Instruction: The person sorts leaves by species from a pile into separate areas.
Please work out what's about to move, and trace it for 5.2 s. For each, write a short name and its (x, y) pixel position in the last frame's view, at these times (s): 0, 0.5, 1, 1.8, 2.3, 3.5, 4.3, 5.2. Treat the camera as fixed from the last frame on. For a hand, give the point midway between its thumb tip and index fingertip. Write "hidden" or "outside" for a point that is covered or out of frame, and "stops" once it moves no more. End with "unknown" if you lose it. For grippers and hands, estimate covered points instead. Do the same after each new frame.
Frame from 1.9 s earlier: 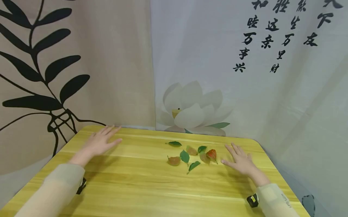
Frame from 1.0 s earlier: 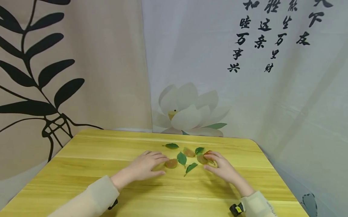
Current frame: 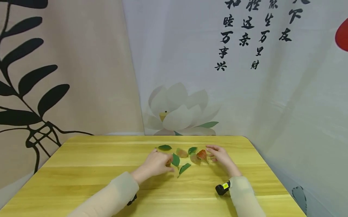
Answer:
red-orange leaf: (169, 163) (167, 162) (167, 161) (167, 159) (160, 158) (116, 149) (93, 157) (93, 156)
left hand: (169, 167) (166, 168) (165, 166) (165, 163) (154, 159) (113, 147) (91, 154) (93, 153)

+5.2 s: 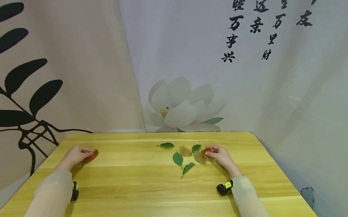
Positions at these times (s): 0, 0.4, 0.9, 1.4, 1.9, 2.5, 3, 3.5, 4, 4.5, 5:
red-orange leaf: (206, 153) (206, 153) (209, 151) (201, 140) (171, 139) (148, 142) (123, 149) (109, 154) (109, 158) stops
right hand: (202, 149) (203, 149) (205, 150) (198, 137) (168, 136) (142, 140) (118, 147) (105, 152) (105, 158) stops

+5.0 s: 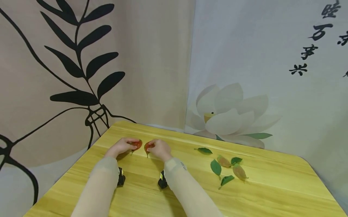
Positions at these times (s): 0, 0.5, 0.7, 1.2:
right hand: (144, 147) (145, 143) (147, 141) (169, 145)

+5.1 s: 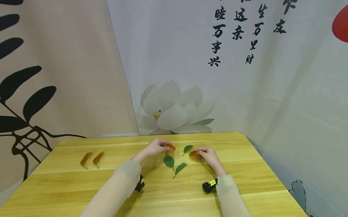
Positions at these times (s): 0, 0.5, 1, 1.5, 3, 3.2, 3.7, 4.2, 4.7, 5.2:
red-orange leaf: (170, 149) (161, 147) (145, 144) (123, 147) (115, 157) stops
red-orange leaf: (195, 156) (194, 155) (194, 156) (193, 156) (193, 155) (193, 155) (193, 155) (187, 152) (170, 147) (154, 151)
left hand: (168, 146) (159, 145) (142, 141) (121, 143) (112, 157) stops
right hand: (193, 151) (191, 152) (191, 152) (190, 152) (191, 152) (191, 152) (190, 152) (184, 149) (167, 145) (151, 148)

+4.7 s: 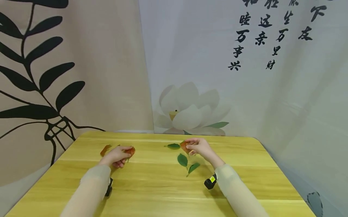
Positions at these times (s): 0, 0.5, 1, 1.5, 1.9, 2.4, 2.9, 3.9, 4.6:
red-orange leaf: (185, 146) (170, 148) (156, 148) (148, 150) (145, 150) (142, 152) stops
right hand: (182, 144) (166, 145) (153, 146) (145, 147) (142, 147) (139, 150) (139, 153) (136, 153) (136, 149)

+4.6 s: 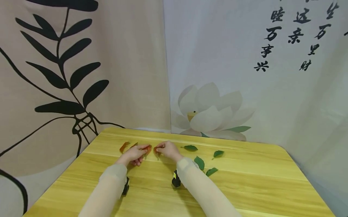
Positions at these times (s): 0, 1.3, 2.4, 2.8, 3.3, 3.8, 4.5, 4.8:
left hand: (145, 147) (151, 144) (200, 159) (201, 163) (200, 161) (199, 161) (199, 160) (201, 157)
right hand: (153, 148) (192, 147) (207, 163) (208, 168) stops

